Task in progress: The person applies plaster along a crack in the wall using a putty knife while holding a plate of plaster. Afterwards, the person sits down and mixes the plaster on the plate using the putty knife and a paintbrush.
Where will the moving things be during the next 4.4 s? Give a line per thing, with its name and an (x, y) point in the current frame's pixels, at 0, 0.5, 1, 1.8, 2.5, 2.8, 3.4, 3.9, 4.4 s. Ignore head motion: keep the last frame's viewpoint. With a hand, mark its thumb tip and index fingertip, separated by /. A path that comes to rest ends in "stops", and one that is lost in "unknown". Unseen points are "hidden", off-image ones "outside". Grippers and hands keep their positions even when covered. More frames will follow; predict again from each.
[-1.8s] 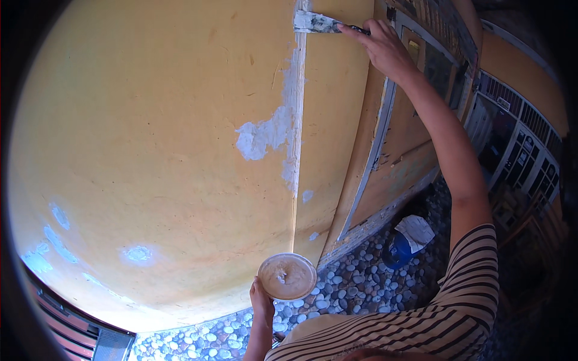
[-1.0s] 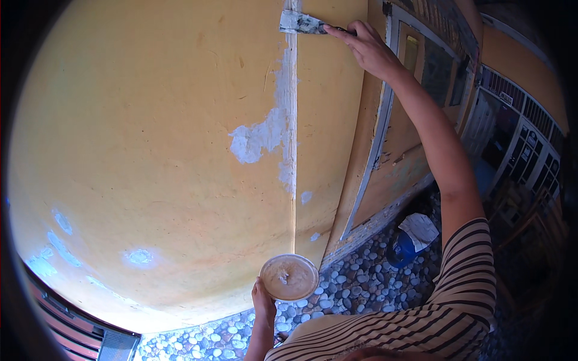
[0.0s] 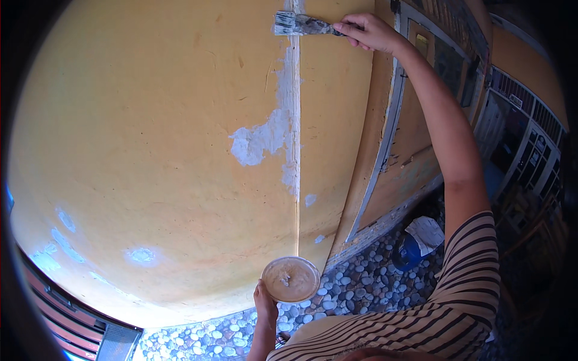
metal putty knife with black handle: (316, 26) (359, 25) (326, 15) (314, 15) (296, 23) (297, 32) (291, 62) (295, 81) (291, 56)
round plate of plaster: (291, 279) (290, 277) (285, 288) stops
right hand: (334, 29)/(339, 36) (380, 32)/(382, 41) (342, 35)/(341, 31) (323, 29)/(323, 27) (304, 45)/(305, 43) (304, 58)/(308, 51) (294, 88)/(300, 74) (299, 111)/(304, 97) (293, 82)/(300, 69)

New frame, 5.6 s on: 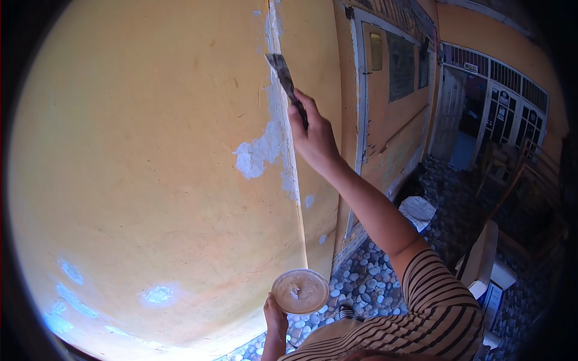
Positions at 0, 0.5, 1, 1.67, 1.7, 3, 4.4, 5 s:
metal putty knife with black handle: (286, 83) (271, 39) (285, 99) (284, 99) (285, 101) (277, 79) (294, 43) (290, 49)
round plate of plaster: (300, 292) (299, 291) (301, 291) (298, 293) (297, 293) (290, 303) (300, 289) (304, 284)
left hand: (268, 294)/(280, 290) (267, 294)/(278, 291) (269, 292)/(280, 290) (265, 295)/(277, 292) (265, 295)/(277, 292) (258, 308)/(269, 303) (268, 298)/(278, 291) (271, 291)/(282, 286)
right hand: (292, 111)/(295, 97) (277, 60)/(283, 50) (297, 121)/(298, 106) (296, 120)/(298, 107) (297, 120)/(299, 107) (282, 103)/(287, 90) (307, 58)/(302, 50) (308, 60)/(303, 54)

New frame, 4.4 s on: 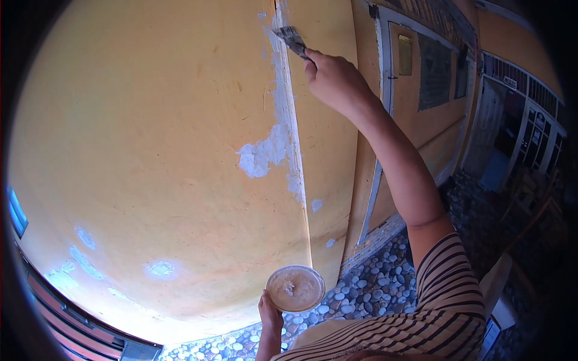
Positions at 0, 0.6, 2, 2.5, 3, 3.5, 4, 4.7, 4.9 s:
metal putty knife with black handle: (298, 47) (292, 53) (342, 259) (314, 259) (290, 261) (296, 264) (308, 274) (317, 271) (321, 264)
round plate of plaster: (295, 289) (300, 285) (306, 273) (301, 277) (300, 277) (296, 275) (297, 274) stops
left hand: (263, 291)/(274, 287) (267, 285)/(280, 283) (273, 266)/(287, 266) stops
right hand: (310, 62)/(309, 53) (309, 65)/(308, 58) (367, 274)/(365, 265) (330, 263)/(334, 253) (297, 269)/(298, 260) (304, 277)/(301, 265) (327, 296)/(312, 284) (333, 289)/(330, 277) (338, 284)/(336, 273)

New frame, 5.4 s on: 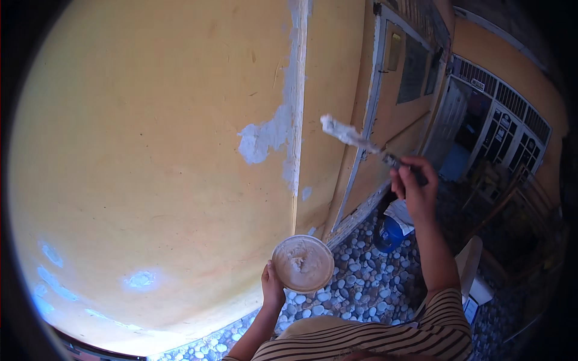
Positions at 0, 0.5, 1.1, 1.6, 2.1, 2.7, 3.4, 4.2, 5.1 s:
metal putty knife with black handle: (370, 146) outside outside outside outside outside outside outside (315, 21)
round plate of plaster: (303, 264) (298, 264) (294, 265) (294, 266) (290, 269) stops
left hand: (269, 261)/(283, 262) (263, 265)/(277, 264) (258, 266)/(273, 266) (259, 265)/(274, 266) (255, 269)/(269, 267) stops
right hand: (402, 170)/(400, 161) outside outside outside outside outside outside outside (333, 44)/(325, 47)

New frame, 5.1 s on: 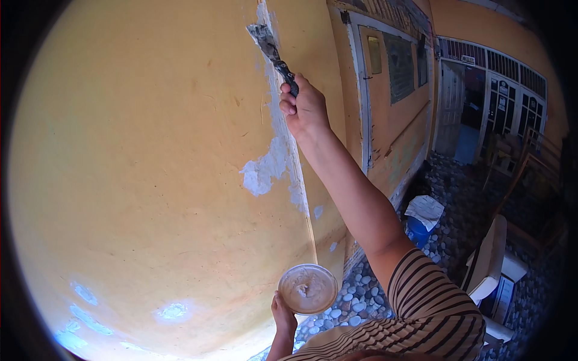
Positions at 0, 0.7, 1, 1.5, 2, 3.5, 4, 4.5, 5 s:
metal putty knife with black handle: (275, 58) (272, 41) (274, 68) (271, 28) (270, 54) (282, 37) (282, 84) (311, 83) (298, 39)
right hand: (298, 75)/(290, 80) (293, 56)/(286, 63) (295, 87)/(287, 94) (292, 44)/(284, 42) (280, 72)/(284, 66) (298, 55)/(297, 46) (297, 99)/(295, 89) (326, 110)/(325, 96) (309, 53)/(311, 44)

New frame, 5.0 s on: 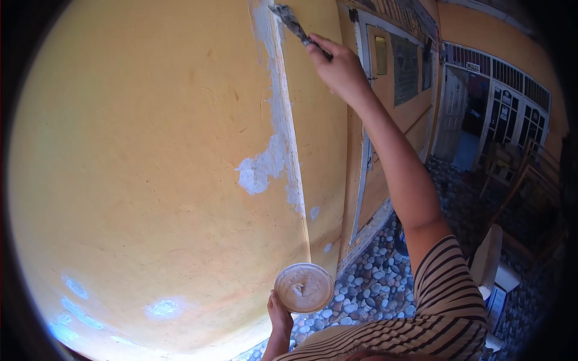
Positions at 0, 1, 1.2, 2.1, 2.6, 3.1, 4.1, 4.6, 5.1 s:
metal putty knife with black handle: (299, 32) (299, 44) (306, 86) (339, 216) (359, 265) (356, 271) (318, 258) (304, 257) (309, 249)
round plate of plaster: (303, 288) (310, 288) (308, 289) (308, 288) (313, 284) (318, 284) (311, 293) (318, 296) (313, 289)
left hand: (272, 291)/(284, 287) (277, 288)/(291, 286) (275, 289)/(289, 287) (274, 287)/(287, 285) (281, 286)/(293, 284) (286, 289)/(298, 286) (280, 287)/(294, 289) (287, 286)/(300, 288) (281, 282)/(294, 284)
right hand: (310, 48)/(313, 37) (311, 60)/(314, 43) (322, 105)/(323, 89) (359, 237)/(357, 228) (381, 274)/(375, 265) (376, 274)/(370, 267) (327, 240)/(328, 241) (299, 236)/(302, 241) (309, 224)/(310, 232)

